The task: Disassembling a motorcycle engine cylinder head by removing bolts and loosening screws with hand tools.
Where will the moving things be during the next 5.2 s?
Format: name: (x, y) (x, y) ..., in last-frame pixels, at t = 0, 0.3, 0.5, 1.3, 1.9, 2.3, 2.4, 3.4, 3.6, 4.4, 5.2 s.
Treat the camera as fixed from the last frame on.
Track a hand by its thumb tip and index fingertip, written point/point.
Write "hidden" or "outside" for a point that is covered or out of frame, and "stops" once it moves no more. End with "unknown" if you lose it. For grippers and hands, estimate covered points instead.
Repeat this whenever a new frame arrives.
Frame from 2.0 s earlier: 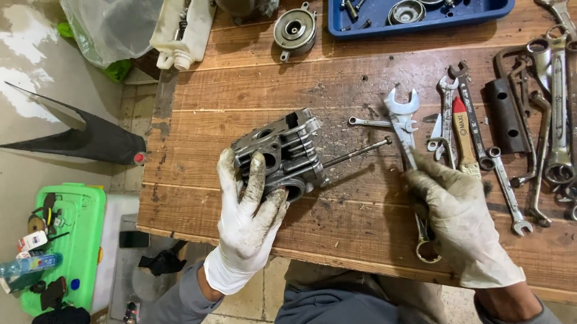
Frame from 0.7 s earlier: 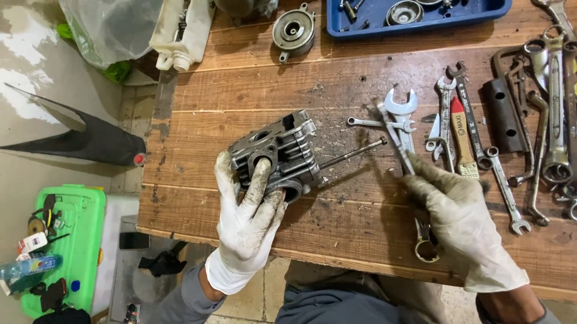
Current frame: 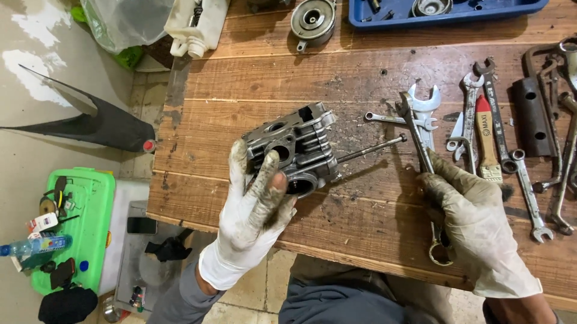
grey finned cylinder head: (290, 149) (290, 150) (292, 149) (294, 150) (294, 152) (295, 153) (291, 154) (274, 160) (273, 158) (273, 158) (278, 161)
dark worn combination wrench: (426, 164) (424, 167) (443, 160) (441, 160) (441, 173) (439, 170) (455, 160) (463, 170) stops
long steel bolt: (371, 149) (371, 149) (371, 149) (371, 149) (371, 149) (371, 149) (369, 157) (322, 201) (319, 200) (307, 195) (316, 230)
left hand: (290, 196)/(280, 178) (288, 184)/(275, 165) (297, 190)/(284, 166) (303, 194)/(292, 169) (305, 194)/(291, 170) (305, 198)/(289, 173) (302, 204)/(279, 180) (263, 209)/(237, 175) (249, 204)/(229, 165) (248, 213)/(230, 164) (255, 218)/(237, 172)
right hand: (422, 178)/(413, 159) (419, 182)/(411, 161) (430, 179)/(423, 160) (427, 177)/(422, 161) (436, 174)/(433, 155) (436, 185)/(441, 158) (457, 190)/(477, 141) (342, 218)/(344, 197) unknown

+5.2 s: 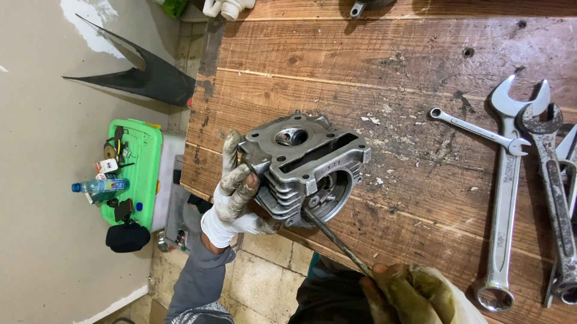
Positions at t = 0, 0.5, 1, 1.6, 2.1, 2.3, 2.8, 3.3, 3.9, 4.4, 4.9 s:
grey finned cylinder head: (305, 167) (310, 170) (312, 170) (312, 171) (314, 169) (313, 171) (312, 170) (312, 173) (309, 173) (309, 171) (318, 177)
long steel bolt: (341, 245) (350, 248) (351, 248) (350, 248) (345, 242) (358, 249) (358, 247) (362, 250) (362, 254) (385, 253) outside
left hand: (273, 228)/(254, 181) (279, 232)/(263, 185) (280, 233)/(265, 189) (280, 235)/(264, 188) (288, 230)/(269, 187) (287, 230)/(267, 190) (288, 230)/(267, 189) (288, 233)/(267, 192) (285, 231)/(265, 191) (288, 222)/(260, 200) (312, 238)/(290, 227)
right hand: (379, 271)/(374, 293) (416, 275)/(411, 287) (377, 285)/(393, 275) (381, 288)/(385, 281) (412, 274)/(402, 260) (373, 288)/(411, 245) (372, 294)/(380, 248) (395, 289)/(407, 254) (389, 289)/(405, 258) (423, 282)/(441, 256) outside

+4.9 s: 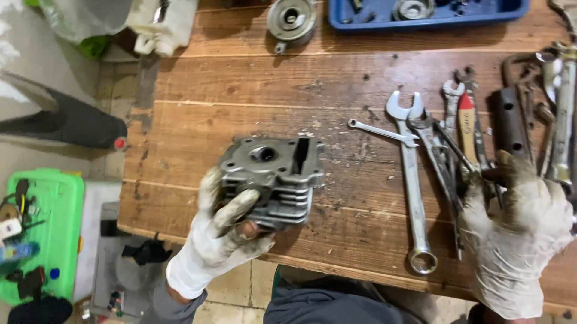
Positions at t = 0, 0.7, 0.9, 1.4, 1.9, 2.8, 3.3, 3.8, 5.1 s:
grey finned cylinder head: (270, 180) (288, 176) (284, 179) (286, 176) (286, 176) (288, 174) (273, 151) (280, 129) (307, 112)
left hand: (272, 239)/(253, 224) (257, 217)/(240, 221) (262, 241)/(215, 211) (249, 231)/(231, 199) (265, 235)/(234, 184) (261, 233)/(201, 183) (243, 211)/(220, 127) (243, 136)/(235, 156) (314, 164)/(261, 77)
right hand: (477, 177)/(503, 155) (337, 216)/(346, 173) (311, 227)/(315, 179) (299, 236)/(311, 178) (299, 237)/(308, 181) (303, 224)/(325, 181) (275, 194)/(297, 104) (274, 120)/(274, 59) (433, 77)/(423, 45)

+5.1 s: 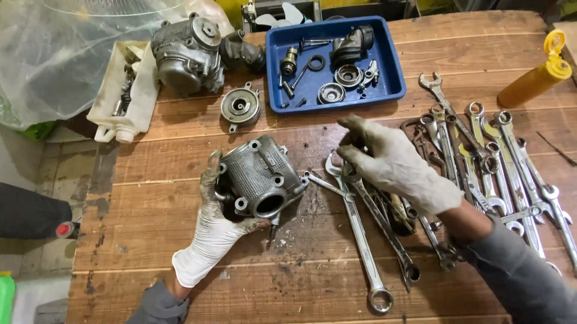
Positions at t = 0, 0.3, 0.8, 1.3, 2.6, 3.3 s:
small metal rocker arm: (370, 76) (370, 76) (368, 79) (367, 84) (334, 184) (326, 190)
left hand: (269, 225)/(214, 159) (180, 185)/(178, 145) (197, 153)/(205, 142) (202, 151)/(208, 141) (221, 177)/(217, 150) (223, 174)/(212, 148)
right hand: (344, 147)/(334, 125) (397, 60)/(404, 30) (357, 68)/(356, 35) (356, 81)/(362, 66) (346, 185)/(349, 176) (341, 192)/(348, 179)

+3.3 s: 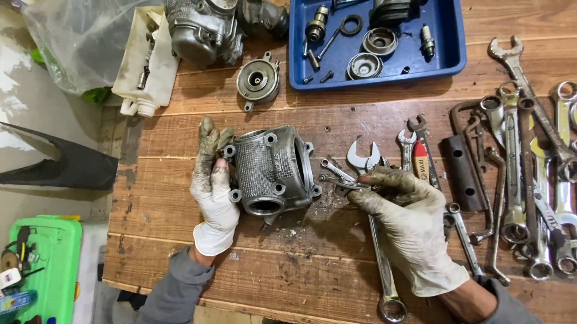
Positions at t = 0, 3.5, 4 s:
small metal rocker arm: (343, 184) (307, 213) (332, 241)
left hand: (221, 164)/(212, 135) (293, 211)/(299, 197) (320, 242)/(318, 218)
right hand: (354, 194)/(366, 179) outside (462, 274)/(431, 252)

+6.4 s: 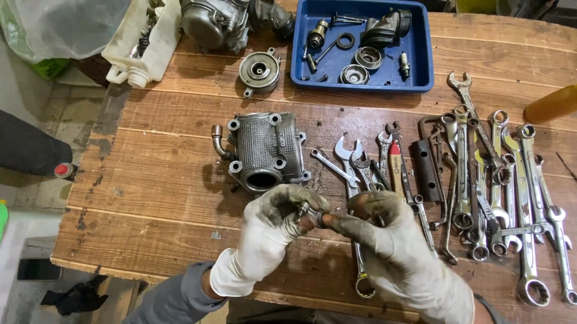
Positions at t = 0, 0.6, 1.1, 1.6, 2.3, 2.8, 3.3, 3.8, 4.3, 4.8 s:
small metal rocker arm: (316, 216) (316, 218) (319, 217) (320, 237) (290, 218) (241, 196) (251, 194) (256, 204) (258, 213) (287, 230)
left hand: (300, 211)/(311, 203) (304, 233)/(311, 227) (301, 209)/(311, 201) (315, 219)/(341, 215) (286, 217)/(286, 202) (242, 211)/(233, 198) (251, 209)/(248, 195) (254, 213)/(252, 204) (252, 235)/(249, 218) (278, 244)/(273, 233)
right hand: (330, 241)/(344, 227) (352, 272)/(335, 214) (372, 254)/(377, 221) (361, 240)/(319, 230) (370, 226)/(371, 205) (334, 251)/(333, 226) (307, 245)/(306, 225) (270, 233)/(281, 198) (280, 235)/(289, 202) (305, 225)/(307, 197)

